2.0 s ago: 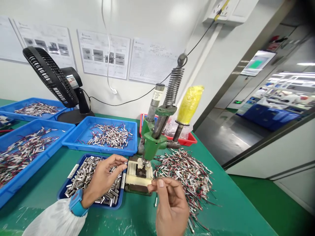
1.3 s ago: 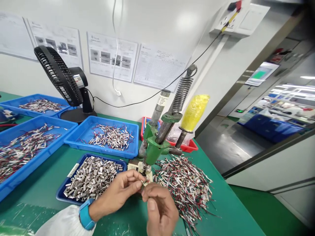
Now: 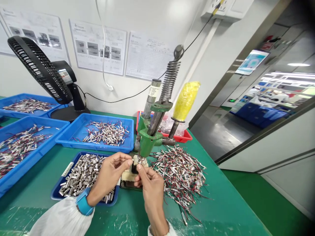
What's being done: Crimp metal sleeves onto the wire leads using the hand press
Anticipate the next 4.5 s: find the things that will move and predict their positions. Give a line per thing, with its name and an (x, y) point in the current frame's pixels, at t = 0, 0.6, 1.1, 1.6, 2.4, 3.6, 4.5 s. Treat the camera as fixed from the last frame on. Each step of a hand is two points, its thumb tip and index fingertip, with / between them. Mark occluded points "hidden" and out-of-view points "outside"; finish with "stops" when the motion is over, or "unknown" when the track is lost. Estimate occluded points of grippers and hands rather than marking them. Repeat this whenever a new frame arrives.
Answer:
press lever with yellow handle: (187, 101) (187, 101) (187, 101) (194, 103) (188, 101) (188, 101) (191, 102)
metal sleeve: (133, 160) (140, 159) (139, 161) (139, 161) hidden hidden hidden
red and black wire lead with white end: hidden hidden hidden hidden (155, 175) (141, 166) (141, 162)
left hand: (133, 160)/(132, 161) (140, 158)/(144, 155) (137, 163)/(138, 153) (138, 163)/(139, 156) (116, 161)/(117, 165) (140, 159)/(141, 162) (140, 163)/(139, 158)
right hand: (139, 164)/(137, 173) (139, 164)/(141, 177) (186, 119)/(197, 112) (201, 143)/(223, 123) (157, 180)/(156, 177) (140, 166)/(141, 177) (219, 138)/(211, 123)

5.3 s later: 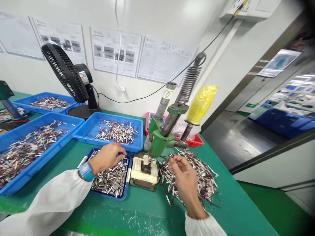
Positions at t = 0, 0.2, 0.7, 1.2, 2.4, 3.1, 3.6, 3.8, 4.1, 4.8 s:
press lever with yellow handle: (202, 105) (202, 105) (202, 105) (202, 105) (202, 105) (202, 105) (202, 105) (202, 105) (226, 107) (203, 103)
red and black wire lead with white end: (170, 158) (170, 169) (171, 171) (150, 165) (151, 164) (150, 164) (151, 166) (150, 160) (149, 158) hidden
metal sleeve: hidden hidden hidden (134, 154) (143, 156) (148, 157) (151, 160) (149, 159) (148, 156) hidden
left hand: (124, 154)/(125, 156) (126, 157)/(125, 162) (126, 157)/(126, 162) (133, 155)/(134, 154) (144, 157)/(144, 152) (148, 157)/(147, 151) (149, 159)/(150, 153) (148, 161)/(149, 153) (147, 161)/(148, 156) (134, 145)/(136, 139)
right hand: (170, 157)/(170, 160) (172, 169)/(176, 171) (173, 173)/(175, 176) (150, 171)/(149, 169) (154, 166)/(153, 167) (148, 164)/(150, 173) (151, 171)/(155, 173) (183, 151)/(192, 145) (247, 101)/(222, 84) (149, 187)/(145, 180)

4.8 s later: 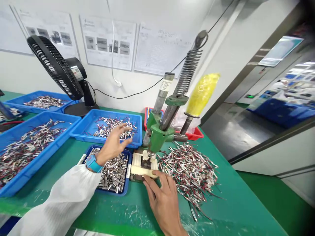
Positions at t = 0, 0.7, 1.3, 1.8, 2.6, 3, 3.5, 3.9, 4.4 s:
press lever with yellow handle: (202, 95) (202, 95) (202, 95) (202, 95) (202, 95) (202, 95) (212, 91) (203, 95) (203, 95)
red and black wire lead with white end: hidden (171, 194) (160, 219) stops
red and black wire lead with white end: hidden hidden (166, 189) (162, 173) (148, 159) (151, 159) (149, 153) (151, 155) hidden
metal sleeve: hidden hidden (133, 156) (135, 154) (147, 154) (149, 154) (148, 152) (150, 154) hidden
left hand: (132, 142)/(134, 136) (126, 159)/(127, 158) (132, 156)/(131, 155) (135, 154)/(134, 152) (147, 153)/(150, 148) (148, 155)/(150, 155) (146, 157)/(146, 152) (151, 157)/(150, 157) (123, 146)/(124, 144)
right hand: (148, 182)/(144, 176) (176, 190)/(175, 189) (171, 190)/(170, 195) (169, 170)/(166, 170) (147, 160)/(153, 154) (149, 163)/(154, 155) (228, 69)/(222, 72) (174, 146)/(172, 144) (165, 151)/(164, 151)

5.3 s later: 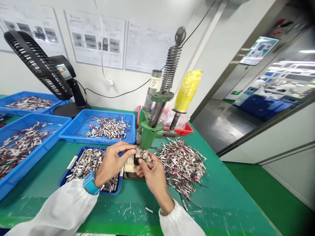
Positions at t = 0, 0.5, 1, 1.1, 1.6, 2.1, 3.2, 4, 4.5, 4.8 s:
press lever with yellow handle: (188, 91) (188, 91) (200, 87) (224, 138) (187, 91) (187, 91) (187, 91) (187, 91) (191, 87) (191, 94)
red and black wire lead with white end: (140, 156) (144, 156) (141, 149) (141, 158) (141, 154) hidden hidden hidden hidden hidden
metal sleeve: (135, 149) (141, 151) (140, 149) (140, 157) (140, 153) hidden hidden hidden hidden hidden
red and black wire lead with white end: hidden hidden hidden hidden hidden (162, 152) (142, 156) (144, 154) (142, 149) (141, 153)
left hand: (135, 150)/(137, 148) (141, 152)/(144, 151) (138, 155)/(138, 150) (138, 156)/(139, 150) (139, 154)/(140, 156) (116, 155)/(118, 160) (141, 150)/(142, 144) (141, 152)/(144, 146) (139, 154)/(140, 148) (141, 155)/(141, 150)
right hand: (139, 157)/(142, 153) (142, 162)/(144, 156) (239, 70)/(180, 73) (242, 93)/(235, 81) (157, 154)/(153, 156) (164, 151)/(162, 151) (138, 155)/(141, 151) (152, 156)/(156, 149) (198, 62)/(196, 69) (221, 116)/(237, 103)

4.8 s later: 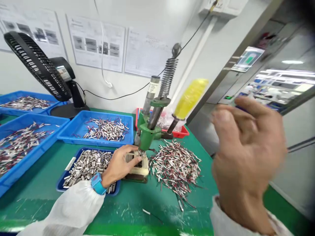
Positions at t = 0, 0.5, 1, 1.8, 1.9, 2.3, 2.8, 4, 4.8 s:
red and black wire lead with white end: (150, 214) (150, 214) (150, 214) (150, 214) (150, 214) (150, 214) (144, 224) (141, 204) (141, 199)
left hand: (141, 156)/(141, 151) (122, 149)/(123, 140) (109, 191)/(110, 190) (108, 188)/(110, 188) (109, 188)/(110, 189) (123, 207)/(127, 197) (121, 235)/(129, 226) (124, 194)/(127, 193) (126, 192)/(126, 197)
right hand: (218, 120)/(232, 109) (156, 210)/(150, 200) (154, 203)/(150, 207) (127, 197)/(124, 183) (126, 199)/(122, 187) (153, 206)/(146, 194) outside/(143, 225) (136, 204)/(136, 207) (136, 198)/(136, 202)

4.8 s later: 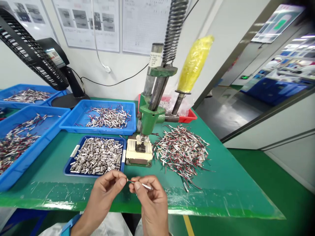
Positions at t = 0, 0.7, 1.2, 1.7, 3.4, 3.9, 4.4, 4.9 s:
press lever with yellow handle: (195, 64) (195, 64) (195, 64) (195, 64) (225, 60) (191, 67) stops
red and black wire lead with white end: (140, 184) (133, 179) (153, 172) (143, 143) (141, 138) (143, 141) hidden hidden
metal sleeve: hidden hidden hidden (125, 143) (138, 136) (142, 140) hidden hidden
red and black wire lead with white end: hidden hidden hidden hidden hidden hidden (162, 130) (151, 144)
left hand: (126, 177)/(127, 182) (123, 172)/(120, 184) (118, 143)/(118, 148) (122, 144)/(124, 143) (139, 141)/(139, 137) (142, 141)/(142, 138) (116, 124)/(118, 118) (120, 149)/(122, 147)
right hand: (137, 182)/(137, 185) (136, 183)/(137, 180) (157, 167)/(158, 161) (143, 141)/(151, 135) outside/(201, 17) (165, 132)/(165, 132) (162, 131)/(160, 131) (152, 147)/(156, 145)

